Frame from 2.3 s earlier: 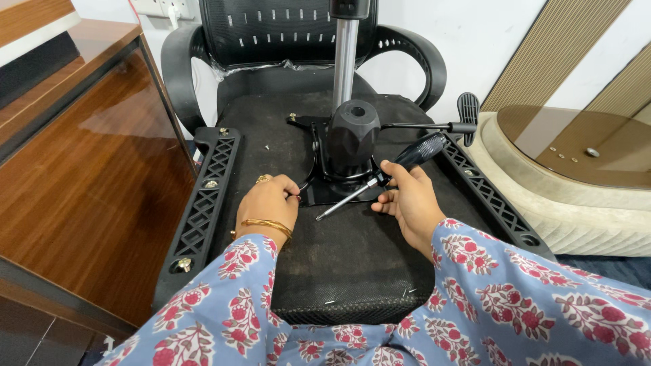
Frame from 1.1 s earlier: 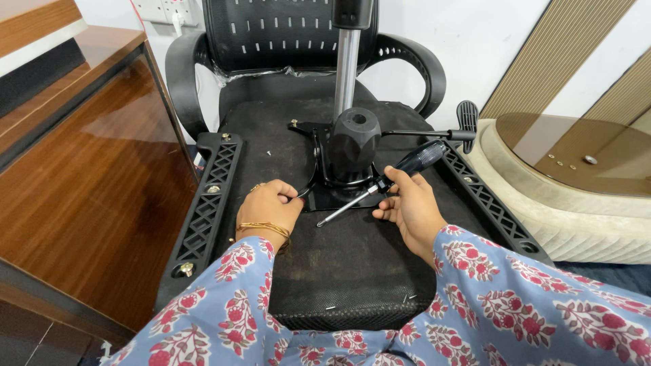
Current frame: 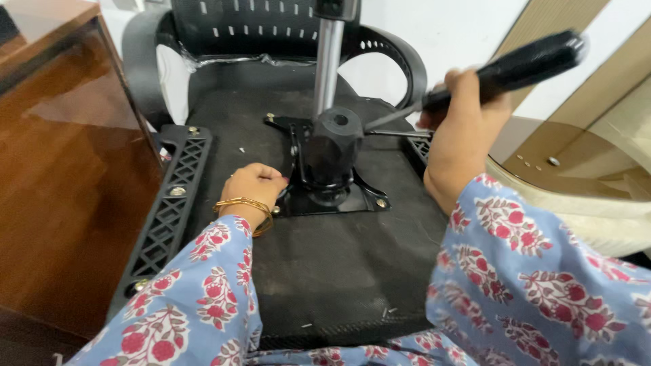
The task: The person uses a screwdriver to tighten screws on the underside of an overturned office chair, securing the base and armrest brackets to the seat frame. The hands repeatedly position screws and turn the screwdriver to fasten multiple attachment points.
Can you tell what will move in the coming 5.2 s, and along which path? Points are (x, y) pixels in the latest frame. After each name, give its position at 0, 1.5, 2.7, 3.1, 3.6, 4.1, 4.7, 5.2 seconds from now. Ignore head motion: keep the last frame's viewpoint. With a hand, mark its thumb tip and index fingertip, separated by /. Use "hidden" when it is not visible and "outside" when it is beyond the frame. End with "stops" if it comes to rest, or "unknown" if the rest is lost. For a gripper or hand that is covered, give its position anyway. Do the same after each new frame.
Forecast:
black-handled screwdriver: (478, 85) (285, 65) (285, 68) (286, 58) (284, 59) (271, 57) (289, 60) (288, 61)
left hand: (283, 181)/(278, 183) (286, 156)/(264, 142) (286, 158)/(266, 146) (288, 158)/(270, 146) (289, 158)/(271, 147) (289, 158)/(271, 147) (290, 160)/(273, 149) (291, 161)/(276, 151)
right hand: (459, 73)/(459, 79) (275, 70)/(292, 45) (276, 77)/(294, 53) (278, 61)/(297, 40) (271, 59)/(301, 14) (273, 28)/(270, 5) (290, 38)/(290, 14) (272, 30)/(286, 17)

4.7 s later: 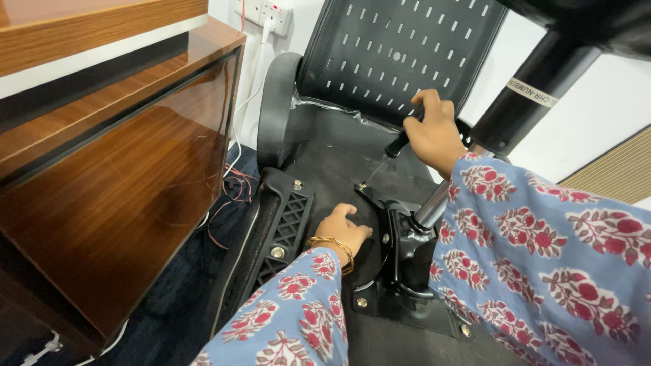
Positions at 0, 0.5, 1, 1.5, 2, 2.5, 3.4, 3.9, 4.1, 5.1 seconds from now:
black-handled screwdriver: (402, 141) (401, 143) (391, 139) (392, 143) (385, 141) (395, 142) (402, 143) (398, 139) (396, 142) (386, 139)
left hand: (369, 231)/(351, 212) (371, 233)/(354, 215) (369, 236)/(357, 219) stops
right hand: (411, 124)/(418, 103) (399, 113)/(415, 105) (405, 114)/(403, 97) (385, 111)/(400, 100) (392, 116)/(400, 99) (390, 112)/(402, 113) (405, 120)/(420, 111) (405, 111)/(419, 108) (398, 112)/(418, 116) (383, 116)/(408, 110)

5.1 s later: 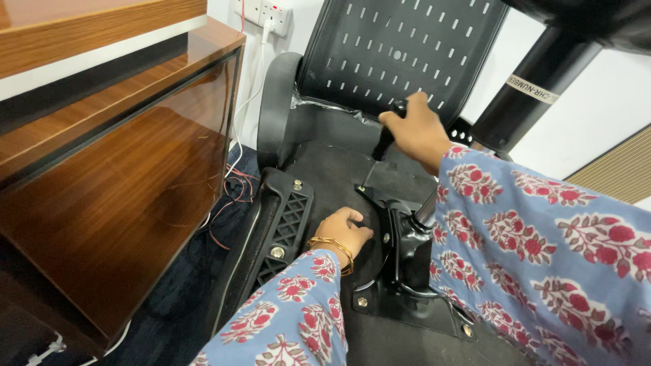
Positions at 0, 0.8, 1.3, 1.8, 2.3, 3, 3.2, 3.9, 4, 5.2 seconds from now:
black-handled screwdriver: (387, 138) (396, 143) (398, 140) (394, 140) (387, 139) (414, 135) (450, 151) (488, 293) (475, 297) (481, 330)
left hand: (371, 233)/(358, 221) (371, 233)/(358, 223) (372, 234)/(358, 224) (372, 234)/(359, 223) (372, 234)/(359, 223) (369, 235)/(360, 217) (362, 243)/(359, 221) (373, 277)/(369, 265) (365, 281)/(362, 264) (392, 277)/(385, 267)
right hand: (384, 115)/(409, 109) (397, 125)/(399, 121) (398, 119)/(415, 122) (398, 108)/(411, 112) (386, 103)/(391, 113) (421, 123)/(438, 113) (484, 120)/(496, 125) (537, 278)/(529, 273) (525, 288)/(521, 275) (503, 360)/(513, 330)

